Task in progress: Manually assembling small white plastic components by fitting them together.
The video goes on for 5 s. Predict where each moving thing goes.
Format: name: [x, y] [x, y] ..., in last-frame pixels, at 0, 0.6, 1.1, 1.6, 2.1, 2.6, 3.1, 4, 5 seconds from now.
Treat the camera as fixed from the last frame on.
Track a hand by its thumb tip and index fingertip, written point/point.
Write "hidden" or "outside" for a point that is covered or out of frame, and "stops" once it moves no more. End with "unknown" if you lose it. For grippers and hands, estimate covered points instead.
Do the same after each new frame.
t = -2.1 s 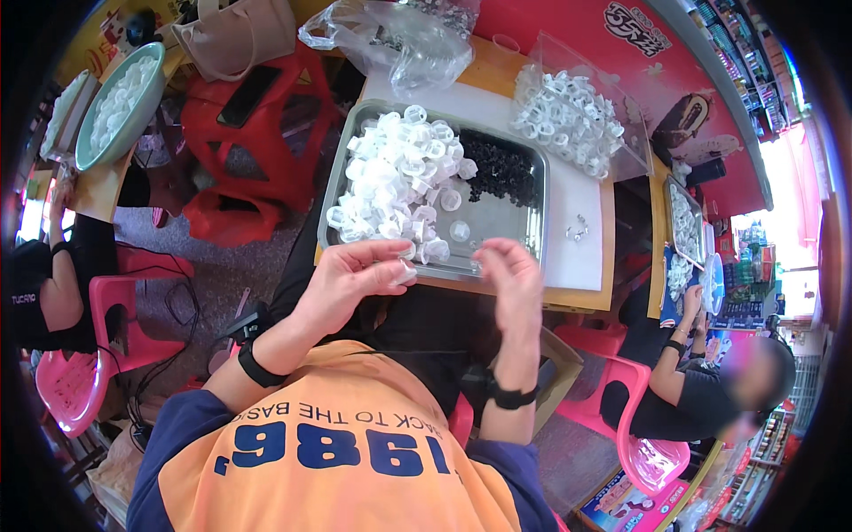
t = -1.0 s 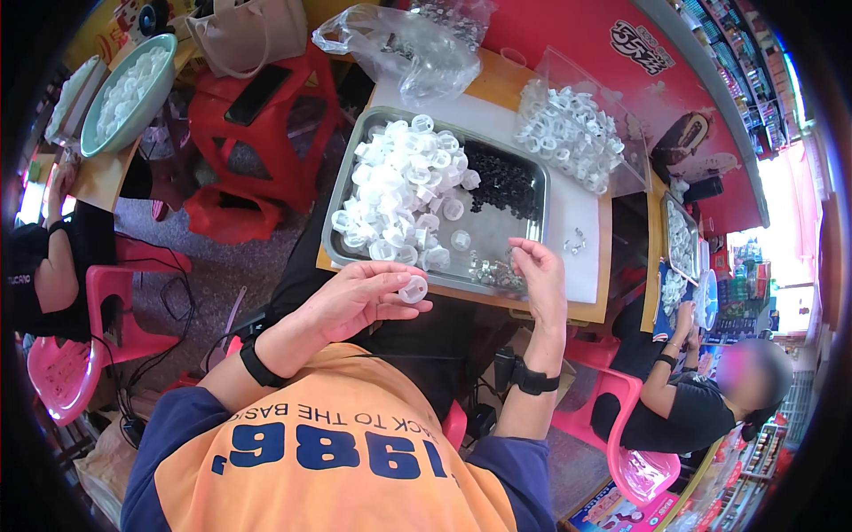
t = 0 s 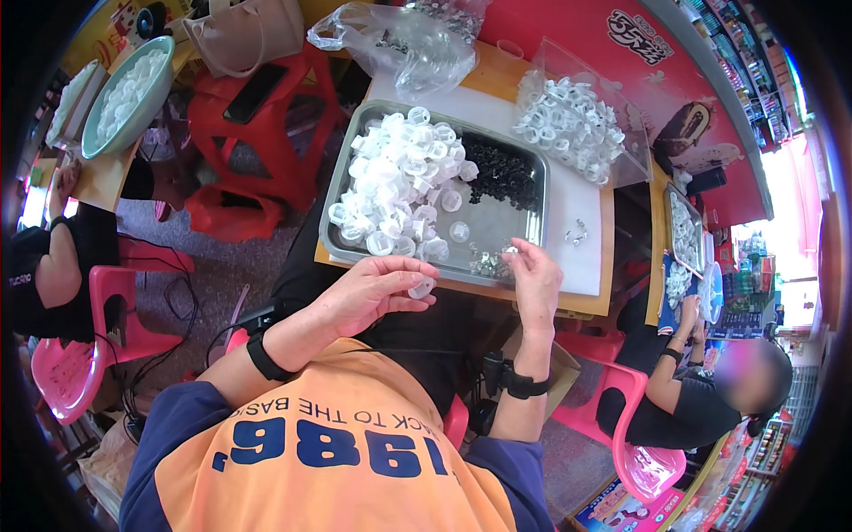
white plastic cap: [421, 287] [418, 285] [436, 268] [430, 277] [422, 283] [417, 288] [428, 277] [425, 273] [415, 272]
small metal clip: [510, 250] [513, 248] [462, 268] [447, 271] [440, 277] [435, 282] [448, 282] [425, 277] hidden
left hand: [417, 271]/[432, 272] [413, 268]/[430, 269] [443, 268]/[454, 262] [430, 264]/[438, 265] [428, 261]/[433, 269] [428, 267]/[433, 277] [417, 263]/[438, 260] [411, 262]/[432, 257] [399, 256]/[422, 251]
right hand: [514, 252]/[513, 241] [518, 247]/[516, 239] [484, 265]/[468, 255] [447, 277]/[452, 266] [446, 283]/[449, 276] [441, 287]/[444, 281] [450, 287]/[455, 278] [426, 290]/[429, 277] [484, 204]/[485, 198]

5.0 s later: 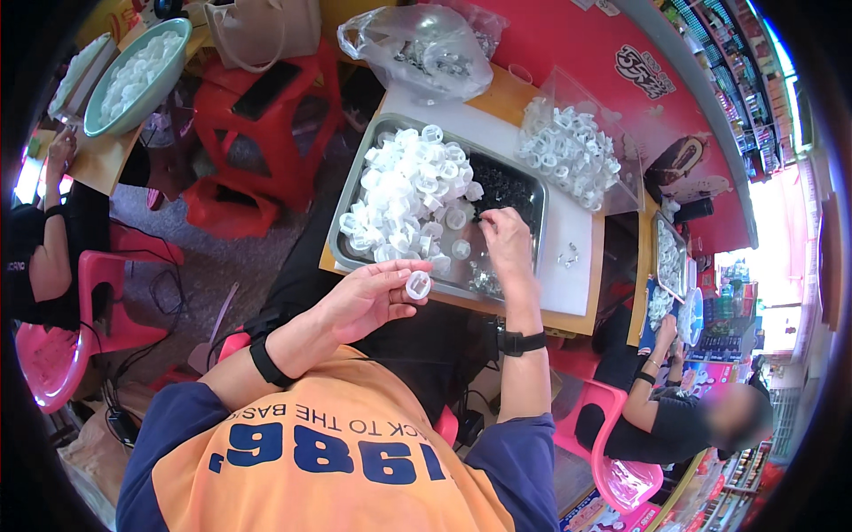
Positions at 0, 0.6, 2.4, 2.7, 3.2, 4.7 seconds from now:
white plastic cap: [418, 285] [421, 286] [423, 309] [421, 313] [420, 314] [432, 313]
small black plastic insert: [479, 217] [510, 254] [428, 299] [425, 306] [422, 307] hidden
left hand: [404, 268]/[425, 265] [406, 266]/[428, 266] [415, 283]/[432, 294] [416, 289]/[429, 302] [414, 287]/[427, 300] [417, 315]/[425, 304]
right hand: [483, 221]/[483, 216] [513, 256]/[511, 250] [447, 312]/[435, 291] [443, 315]/[434, 296] [427, 311]/[430, 300] [432, 316]/[440, 311]

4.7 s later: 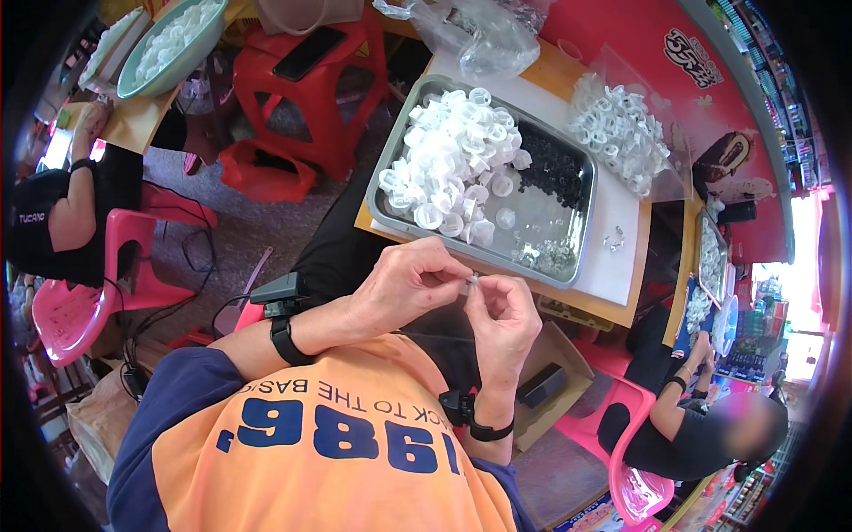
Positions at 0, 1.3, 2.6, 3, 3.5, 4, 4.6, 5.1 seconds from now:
white plastic cap: [471, 282] [441, 321] [446, 312] [446, 307] [435, 304] [440, 297] [437, 304] [447, 310]
left hand: [455, 283]/[465, 271] [419, 328]/[423, 327] [427, 324]/[434, 318] [425, 314]/[431, 306] [420, 306]/[417, 301] [421, 303]/[419, 298] [420, 309]/[418, 308] [427, 323]/[431, 316]
right hand: [471, 285]/[480, 281] [442, 328]/[451, 336] [451, 313]/[462, 320] [450, 308]/[460, 311] [438, 308]/[447, 309] [438, 305]/[450, 307] [435, 312]/[446, 317] [451, 311]/[462, 317]

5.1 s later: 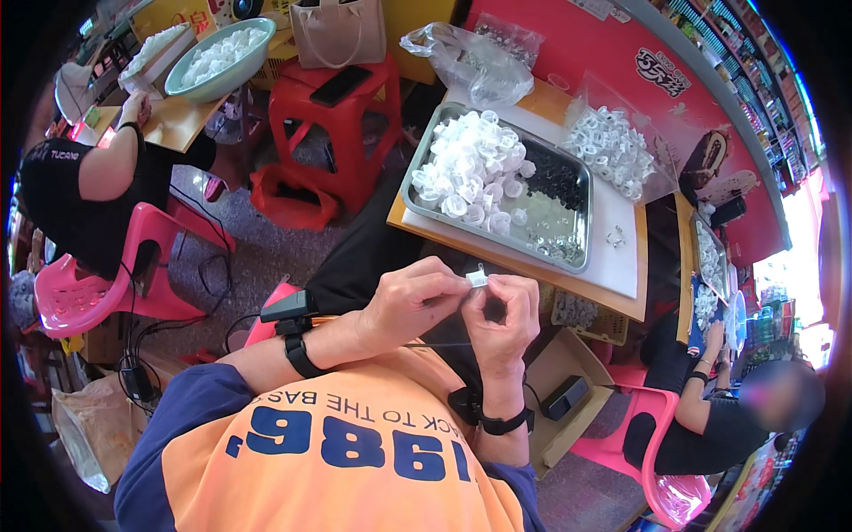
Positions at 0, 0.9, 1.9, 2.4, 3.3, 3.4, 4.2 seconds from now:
left hand: [458, 294]/[463, 282] [452, 283]/[453, 272] [454, 283]/[455, 273] [453, 288]/[456, 281] [450, 281]/[450, 275] [451, 281]/[450, 275] [453, 274]/[460, 261]
right hand: [480, 283]/[492, 280] [469, 286]/[479, 283] [469, 286]/[479, 285] [474, 290]/[482, 289] [468, 285]/[474, 281] [468, 285]/[474, 281] [481, 275]/[482, 274]

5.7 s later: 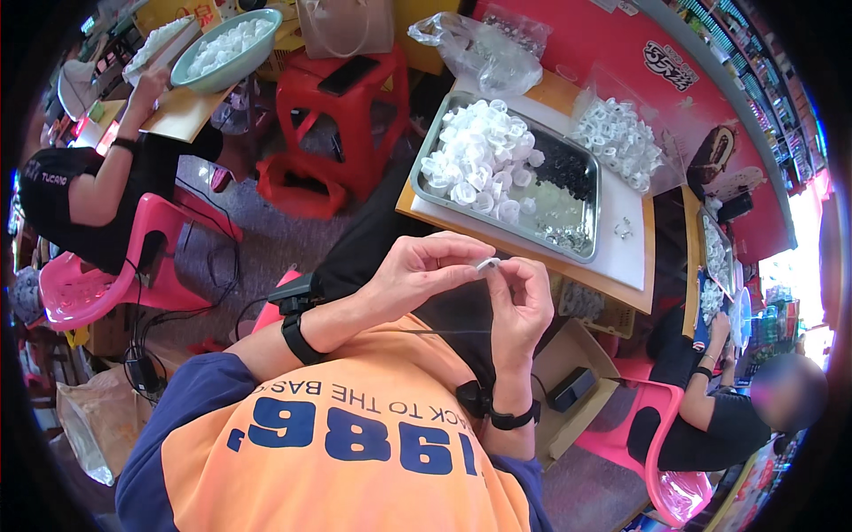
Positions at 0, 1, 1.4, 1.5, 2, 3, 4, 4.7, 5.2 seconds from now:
white plastic cap: [487, 265] [509, 247] [503, 225] [502, 219] [508, 207] [498, 200] [493, 212] stops
left hand: [471, 268]/[485, 254] [485, 256]/[495, 245] [481, 234]/[489, 220] [481, 229]/[488, 215] [496, 212]/[497, 199] [488, 207]/[497, 194] [483, 216]/[492, 212] [478, 204]/[490, 211] [480, 211]/[496, 210]
right hand: [483, 269]/[497, 266] [504, 262]/[513, 258] [499, 240]/[509, 235] [500, 235]/[509, 229] [510, 220]/[519, 209] [497, 207]/[507, 202] [495, 213]/[503, 213] stops

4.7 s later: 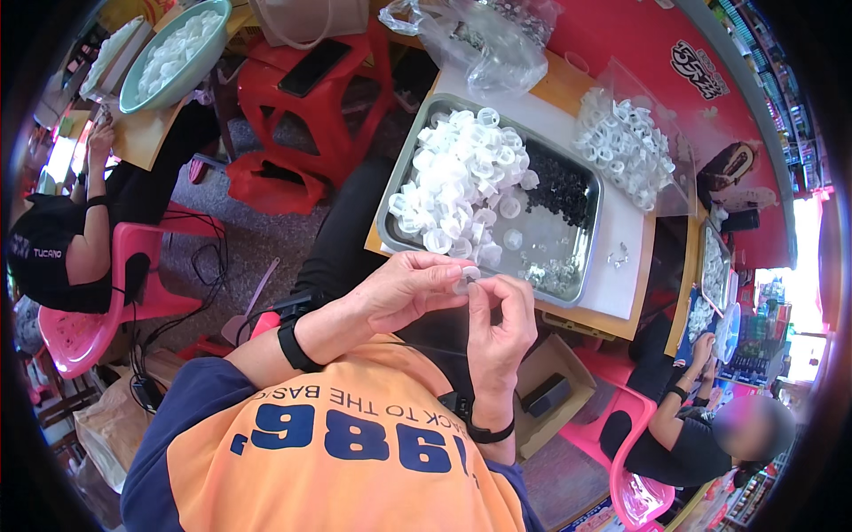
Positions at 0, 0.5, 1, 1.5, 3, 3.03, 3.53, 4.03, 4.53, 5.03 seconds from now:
white plastic cap: [467, 278] [469, 281] [465, 281] [463, 276] [652, 190] [667, 174] hidden hidden hidden hidden
white plastic cap: [513, 239] [513, 239] [513, 239] [513, 239] [513, 239] [513, 239] [511, 239] [503, 263] [488, 277] [478, 276]
left hand: [452, 266]/[468, 264] [453, 279]/[472, 270] [447, 277]/[463, 270] [449, 279]/[456, 267] [426, 252]/[434, 234] [426, 249]/[434, 234] [425, 246]/[437, 236] [485, 263]/[495, 255] [474, 275]/[479, 262] [464, 270]/[475, 263]
right hand: [472, 284]/[481, 281] [466, 286]/[479, 284] [464, 282]/[474, 275] [463, 280]/[472, 276] [642, 188]/[641, 182] [670, 167]/[668, 163] [515, 243]/[520, 230] [501, 274]/[510, 251] [486, 287]/[499, 270] [504, 273]/[504, 267]

